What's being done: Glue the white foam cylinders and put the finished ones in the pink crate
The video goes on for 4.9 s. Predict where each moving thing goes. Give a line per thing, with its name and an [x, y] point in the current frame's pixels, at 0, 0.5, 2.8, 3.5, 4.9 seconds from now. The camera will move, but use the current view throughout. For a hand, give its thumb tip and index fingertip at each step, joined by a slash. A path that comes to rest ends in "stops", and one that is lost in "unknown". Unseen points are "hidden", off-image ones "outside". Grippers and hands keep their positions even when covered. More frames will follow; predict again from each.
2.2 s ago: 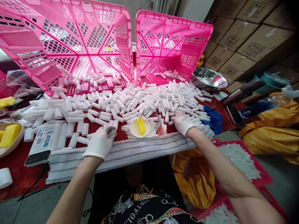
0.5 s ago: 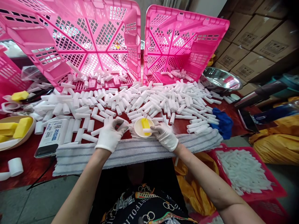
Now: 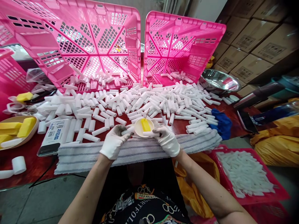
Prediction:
short white foam cylinder: [128, 131] [142, 140] hidden hidden hidden
left hand: [134, 132]/[127, 128] [141, 138]/[141, 141] [149, 138]/[138, 118] stops
right hand: [152, 134]/[154, 131] [153, 133]/[155, 136] [159, 105]/[158, 113] [153, 117]/[153, 122] [158, 106]/[157, 110]

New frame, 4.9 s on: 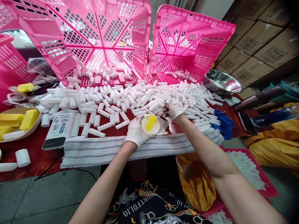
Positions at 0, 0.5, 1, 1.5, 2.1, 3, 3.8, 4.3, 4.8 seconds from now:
thin dark needle: hidden hidden hidden [158, 121] [158, 118] [158, 114] [152, 115] stops
long white foam cylinder: hidden hidden hidden hidden hidden hidden [176, 115] [155, 121] [154, 124]
left hand: [155, 135]/[143, 116] [155, 135]/[143, 117] [156, 134]/[142, 116] [155, 135]/[142, 116] [156, 134]/[142, 116] [154, 135]/[144, 116] [138, 131]/[145, 114] [141, 126]/[145, 115] [124, 123]/[119, 119]
right hand: [164, 104]/[163, 107] [156, 108]/[155, 113] [152, 124]/[154, 126] [153, 111]/[157, 116] [159, 134]/[155, 132] [161, 109]/[159, 112] [175, 118]/[178, 120] [160, 120]/[156, 119] [157, 125]/[155, 121]

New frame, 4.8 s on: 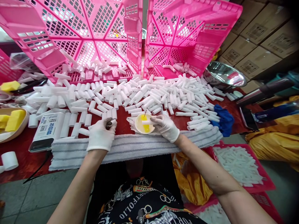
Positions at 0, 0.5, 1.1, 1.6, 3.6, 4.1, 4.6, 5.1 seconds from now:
long white foam cylinder: [148, 123] [148, 123] [150, 125] [150, 125] hidden [156, 119] [150, 124] [149, 128]
short white foam cylinder: hidden hidden hidden hidden hidden [113, 113] [127, 126] [126, 128]
left hand: [115, 123]/[112, 118] [106, 124]/[103, 117] [118, 113]/[107, 110] [120, 112]/[112, 108] [103, 121]/[108, 114] [117, 115]/[115, 109] [134, 126]/[129, 122] [131, 128]/[128, 125]
right hand: [151, 123]/[149, 120] [152, 125]/[151, 119] [152, 127]/[151, 121] [152, 125]/[152, 125] [124, 135]/[121, 133] [158, 121]/[154, 116] [152, 127]/[152, 121] [152, 130]/[150, 124]

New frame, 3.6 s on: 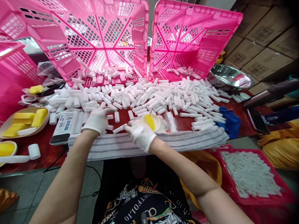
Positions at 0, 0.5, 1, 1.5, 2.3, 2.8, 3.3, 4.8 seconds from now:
long white foam cylinder: hidden [161, 118] [155, 123] [154, 126] [163, 128] [161, 124] [157, 121] [168, 122]
short white foam cylinder: hidden [121, 112] [134, 125] [133, 126] [147, 131] [141, 128] [136, 121] [140, 123]
left hand: [112, 119]/[117, 113] [125, 114]/[123, 109] [140, 124]/[135, 120] [137, 126]/[134, 124] [151, 133]/[143, 128] [144, 128]/[142, 127] [140, 119]/[138, 118] [146, 125]/[142, 121]
right hand: [130, 132]/[128, 131] [162, 119]/[159, 115] [157, 125]/[157, 120] [156, 129]/[155, 122] [170, 121]/[167, 126] [166, 115]/[163, 121] [159, 123]/[158, 117] [172, 115]/[175, 121]

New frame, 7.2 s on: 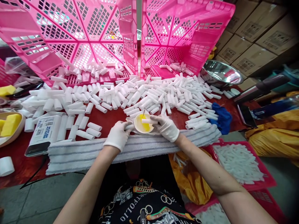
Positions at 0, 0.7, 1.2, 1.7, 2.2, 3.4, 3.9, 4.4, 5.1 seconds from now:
long white foam cylinder: [149, 121] [149, 124] [149, 131] [155, 130] [161, 129] [160, 143] hidden hidden hidden
short white foam cylinder: [129, 127] [133, 117] [132, 119] [141, 132] [144, 132] [152, 143] hidden hidden hidden
short white foam cylinder: hidden hidden hidden hidden hidden hidden hidden [108, 124] [125, 122]
left hand: [133, 128]/[131, 123] [135, 118]/[131, 116] [135, 119]/[131, 116] [149, 135]/[145, 127] [149, 135]/[148, 132] [153, 131]/[155, 144] [129, 134]/[131, 131] [111, 125]/[110, 120] [127, 121]/[124, 116]
right hand: [151, 124]/[150, 119] [151, 125]/[150, 120] [151, 132]/[152, 131] [156, 126]/[155, 126] [168, 124]/[164, 125] [161, 138]/[167, 141] unknown

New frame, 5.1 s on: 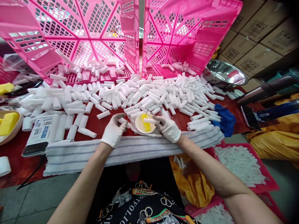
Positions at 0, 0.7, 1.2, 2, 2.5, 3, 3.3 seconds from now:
long white foam cylinder: [150, 121] [149, 126] [157, 130] [156, 141] hidden hidden hidden
short white foam cylinder: [125, 123] [130, 127] [129, 128] [150, 141] hidden hidden hidden
long white foam cylinder: hidden hidden hidden hidden hidden [168, 113] [150, 118]
left hand: [127, 122]/[124, 116] [134, 129]/[133, 124] [136, 129]/[132, 125] [149, 133]/[150, 141] [111, 116]/[106, 112] [134, 120]/[131, 118] [136, 119]/[132, 117]
right hand: [154, 124]/[151, 119] [152, 127]/[150, 122] [158, 130]/[160, 127] [161, 132]/[158, 138] [174, 110]/[175, 113] [170, 108]/[168, 111] [152, 116]/[152, 115]

